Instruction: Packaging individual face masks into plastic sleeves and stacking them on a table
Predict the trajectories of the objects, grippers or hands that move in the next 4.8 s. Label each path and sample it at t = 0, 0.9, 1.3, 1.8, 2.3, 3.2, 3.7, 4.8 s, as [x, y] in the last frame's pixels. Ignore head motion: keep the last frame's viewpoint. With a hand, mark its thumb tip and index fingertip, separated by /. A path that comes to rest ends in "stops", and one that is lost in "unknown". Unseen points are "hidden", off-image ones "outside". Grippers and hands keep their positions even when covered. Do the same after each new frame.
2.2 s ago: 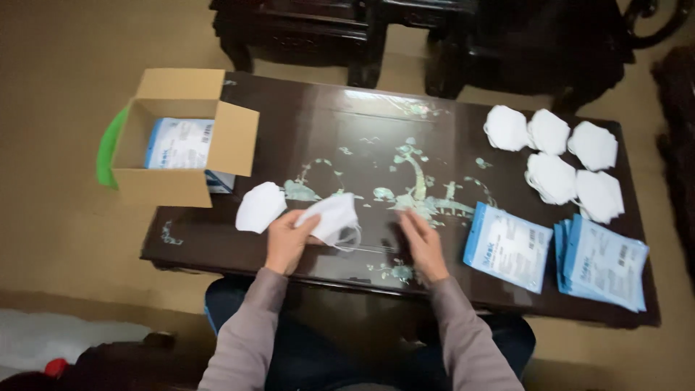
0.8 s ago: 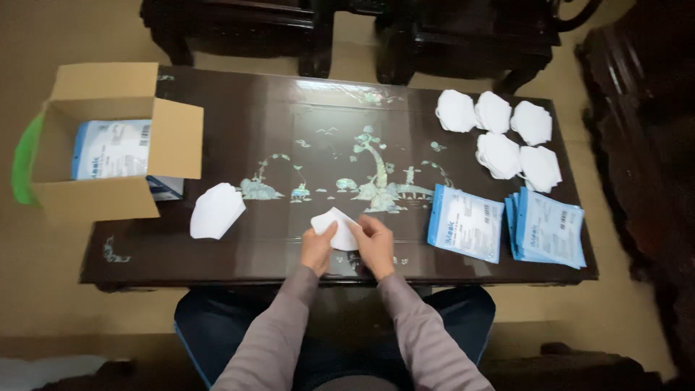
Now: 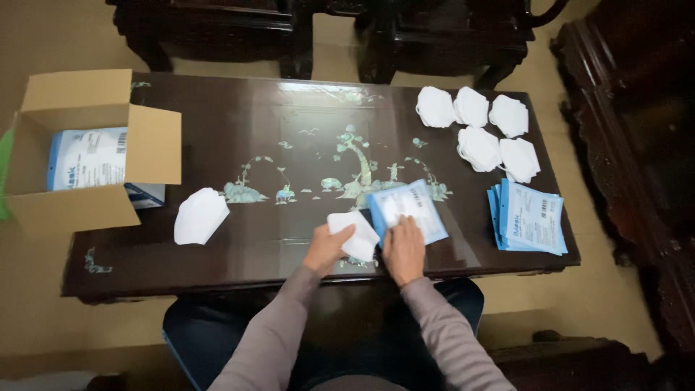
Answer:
blue and white plastic mask sleeve: [407, 215] [382, 224] [358, 227] [355, 227] [353, 226] [434, 219] [450, 224] [450, 224]
left hand: [357, 225]/[352, 229] [354, 212]/[369, 224] [357, 221]/[357, 220] [344, 229]/[339, 230] [341, 228]/[334, 213] [304, 228]/[293, 210] [304, 229]/[293, 212] [219, 228]/[214, 228]
right hand: [390, 232]/[394, 232] [367, 241]/[371, 243] [385, 225]/[396, 215] [380, 216]/[381, 218] [353, 224]/[360, 205] [435, 218]/[443, 202] [400, 221]/[410, 201] [357, 226]/[365, 207]

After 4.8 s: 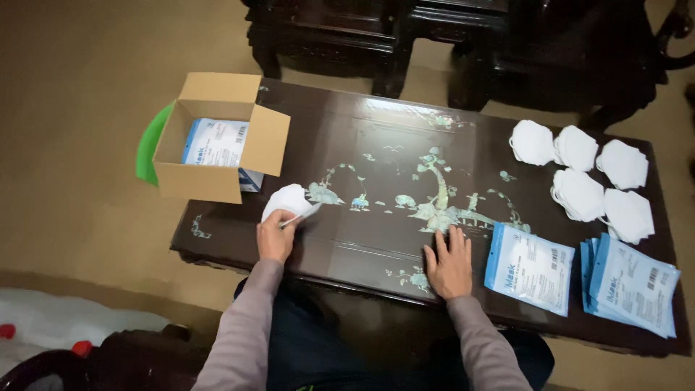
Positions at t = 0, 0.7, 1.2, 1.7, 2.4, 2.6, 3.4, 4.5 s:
blue and white plastic mask sleeve: [530, 268] [530, 268] [530, 268] [530, 268] [532, 265] [530, 266] [464, 251] [425, 251]
white folded face mask: [288, 204] [405, 231] [406, 237] [397, 243] [398, 242] [399, 244] [432, 260] hidden
left hand: [298, 221]/[294, 220] [394, 218]/[386, 217] [399, 241]/[396, 236] [369, 215]/[393, 223] [398, 231]/[393, 238] [400, 232]/[395, 239] [439, 252]/[432, 257] [419, 244]/[410, 246]
right hand: [425, 248]/[437, 231] [400, 236]/[406, 248] [412, 247]/[410, 243] [408, 245]/[413, 241] [489, 249]/[516, 243] [490, 259]/[511, 256] [447, 257]/[452, 257] [447, 245]/[449, 248]

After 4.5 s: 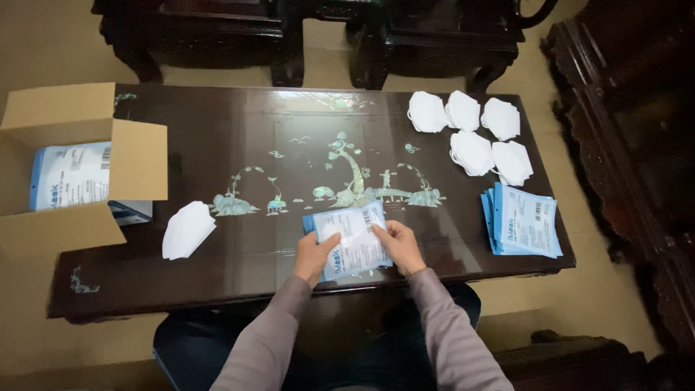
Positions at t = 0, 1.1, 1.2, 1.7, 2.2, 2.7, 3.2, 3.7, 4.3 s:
blue and white plastic mask sleeve: [350, 240] [348, 240] [351, 239] [434, 226] stops
white folded face mask: [188, 230] [188, 230] [188, 230] [188, 230] [188, 230] [192, 226] [255, 237] [330, 218] [329, 243]
left hand: [343, 234]/[335, 237] [341, 245]/[339, 223] [330, 238]/[330, 217] [301, 238]/[290, 220] [264, 226]/[262, 216] [204, 234]/[171, 229] [250, 239]/[242, 235] [325, 227]/[319, 227] [327, 248]/[325, 233]
right hand: [371, 227]/[374, 229] [346, 236]/[355, 217] [349, 233]/[357, 216] [433, 222]/[443, 206] [344, 242]/[351, 220] [345, 241]/[350, 222] [351, 228]/[355, 214] [334, 227]/[336, 230] [347, 236]/[343, 228]

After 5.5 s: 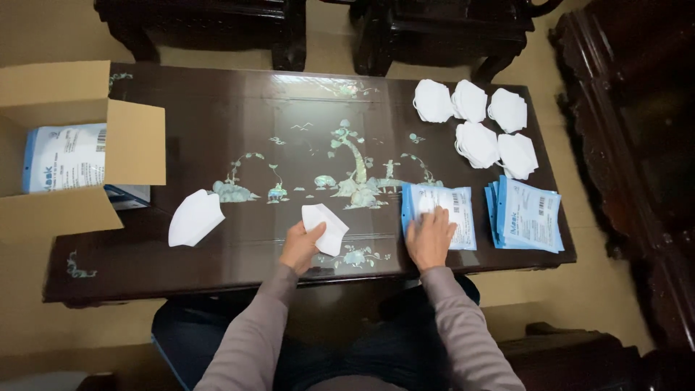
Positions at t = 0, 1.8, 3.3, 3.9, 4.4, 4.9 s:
blue and white plastic mask sleeve: [439, 216] [355, 231] [369, 221] [438, 215] stops
left hand: [326, 223]/[324, 221] [341, 229]/[337, 235] [320, 221]/[319, 202] [310, 223]/[299, 206] [202, 218]/[178, 210] [205, 218]/[186, 215]
right hand: [411, 222]/[423, 217] [385, 235]/[400, 223] [363, 221]/[368, 203] [405, 215]/[409, 195] [348, 225]/[353, 207] [348, 225]/[353, 208]

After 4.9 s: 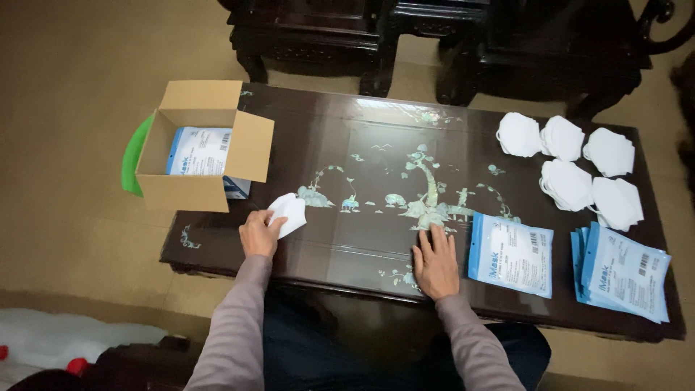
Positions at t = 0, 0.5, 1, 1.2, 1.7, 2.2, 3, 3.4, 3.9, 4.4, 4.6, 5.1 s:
blue and white plastic mask sleeve: [510, 255] [510, 255] [510, 255] [510, 255] [510, 255] [493, 250] [445, 248] [419, 250] [414, 249] [415, 249] [415, 248] [513, 254]
white folded face mask: [286, 214] [387, 235] [398, 232] [395, 250] [389, 243] [413, 250] [422, 247] hidden hidden hidden hidden hidden
left hand: [287, 218]/[272, 214] [377, 231]/[372, 217] [389, 242]/[389, 238] [392, 253]/[392, 241] [388, 233]/[389, 236] [413, 242]/[410, 243] [423, 228]/[435, 245] [418, 239]/[414, 241] [404, 250]/[386, 239] [405, 249]/[404, 230] [403, 248]/[404, 228] [370, 240]/[365, 222]
right hand: [413, 248]/[420, 232] [396, 247]/[395, 239] [402, 245]/[403, 242] [421, 238]/[413, 233] [451, 235]/[461, 226] [470, 253]/[475, 254] [429, 259]/[432, 260] [454, 247]/[472, 238] [436, 245]/[443, 239] [408, 251]/[416, 233] [408, 248]/[416, 231] [505, 251]/[518, 236]

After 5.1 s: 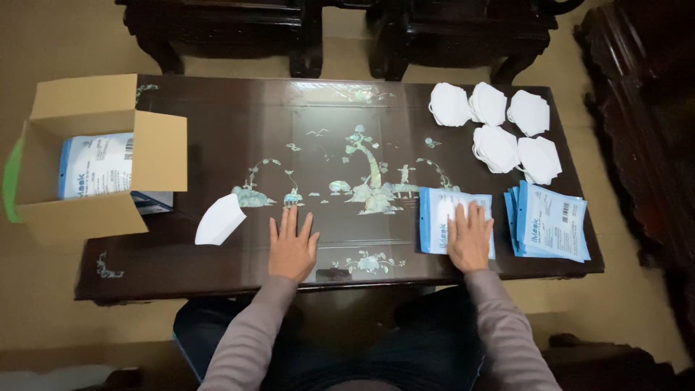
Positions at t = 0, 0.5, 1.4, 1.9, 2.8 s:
white folded face mask: [219, 219] [219, 219] [322, 233] [352, 213] [342, 235]
left hand: [318, 234]/[310, 216] [308, 228]/[303, 216] [316, 239]/[309, 232] [343, 227]/[339, 223] [343, 229]/[344, 229]
right hand: [449, 221]/[459, 205] [358, 237]/[370, 215] [360, 217]/[353, 210] [353, 229]/[353, 227] [415, 214]/[433, 205]

